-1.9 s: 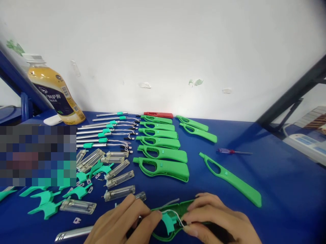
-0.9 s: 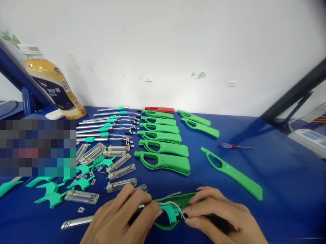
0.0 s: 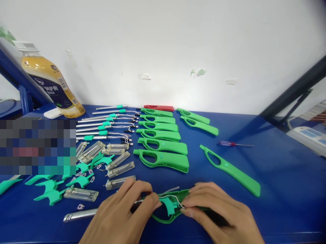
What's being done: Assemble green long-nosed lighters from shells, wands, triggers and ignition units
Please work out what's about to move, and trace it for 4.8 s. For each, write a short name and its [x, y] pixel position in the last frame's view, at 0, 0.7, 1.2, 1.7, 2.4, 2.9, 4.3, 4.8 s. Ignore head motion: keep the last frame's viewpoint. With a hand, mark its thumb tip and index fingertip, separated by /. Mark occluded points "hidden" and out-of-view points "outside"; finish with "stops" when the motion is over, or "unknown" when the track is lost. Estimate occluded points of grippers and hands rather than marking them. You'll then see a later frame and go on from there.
open green lighter shell half: [182, 200] [184, 200] [183, 199] [181, 199] [177, 200] [179, 200] hidden [174, 208]
metal wand with teal slider and wires: [90, 213] [93, 210] [96, 210] [96, 212] [95, 211] [96, 210] [106, 210] [102, 212]
teal plastic trigger: [169, 206] [169, 205] [170, 205] [169, 207] [168, 206] [168, 207] [162, 211] [162, 211]
left hand: [144, 202]/[156, 200] [144, 206]/[159, 198] [163, 213]/[167, 201] [159, 218]/[168, 198] [159, 217]/[165, 200] [160, 214]/[167, 201] [113, 214]/[137, 203] [109, 213]/[135, 203]
right hand: [183, 208]/[183, 209] [182, 210]/[184, 210] [182, 206]/[182, 207] [185, 205]/[181, 208] [186, 207]/[180, 207] [184, 208]/[175, 204] unknown

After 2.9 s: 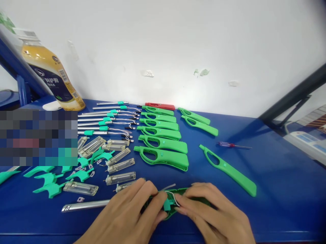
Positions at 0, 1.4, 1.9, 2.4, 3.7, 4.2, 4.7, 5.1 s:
clear plastic fuel tank: [126, 186] [126, 186] [126, 186] [126, 186] [154, 164] [150, 166] [149, 170] [149, 169]
open green lighter shell half: [180, 197] hidden [174, 205] [157, 215] stops
metal wand with teal slider and wires: [98, 204] [106, 205] [103, 206] [100, 212] stops
small metal lever clip: [80, 199] [80, 199] [80, 199] [80, 199] hidden [133, 161] [136, 162] [137, 161]
left hand: [160, 210]/[166, 197] [113, 209]/[136, 199] [110, 207]/[135, 199] [70, 187]/[84, 181] unknown

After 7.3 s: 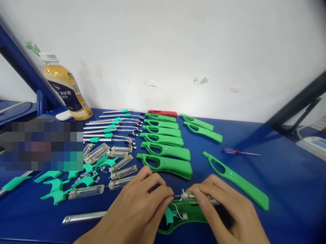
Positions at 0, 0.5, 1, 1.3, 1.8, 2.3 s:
clear plastic fuel tank: [200, 198] [199, 198] [197, 199] [196, 199] [193, 200] [192, 201]
left hand: [170, 189]/[177, 200] [167, 189]/[174, 202] [169, 191]/[174, 204] [171, 191]/[176, 204] [170, 193]/[176, 205] [171, 198]/[178, 209]
right hand: [195, 192]/[188, 198] [194, 193]/[186, 198] [194, 195]/[181, 194] [194, 196]/[180, 193] [194, 199]/[181, 193] [193, 199]/[184, 200]

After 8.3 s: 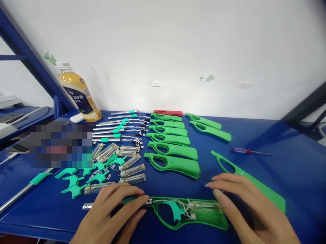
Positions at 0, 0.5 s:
left hand: [138, 208]/[150, 201] [132, 204]/[151, 201]
right hand: [215, 192]/[210, 186] [198, 206]/[195, 203]

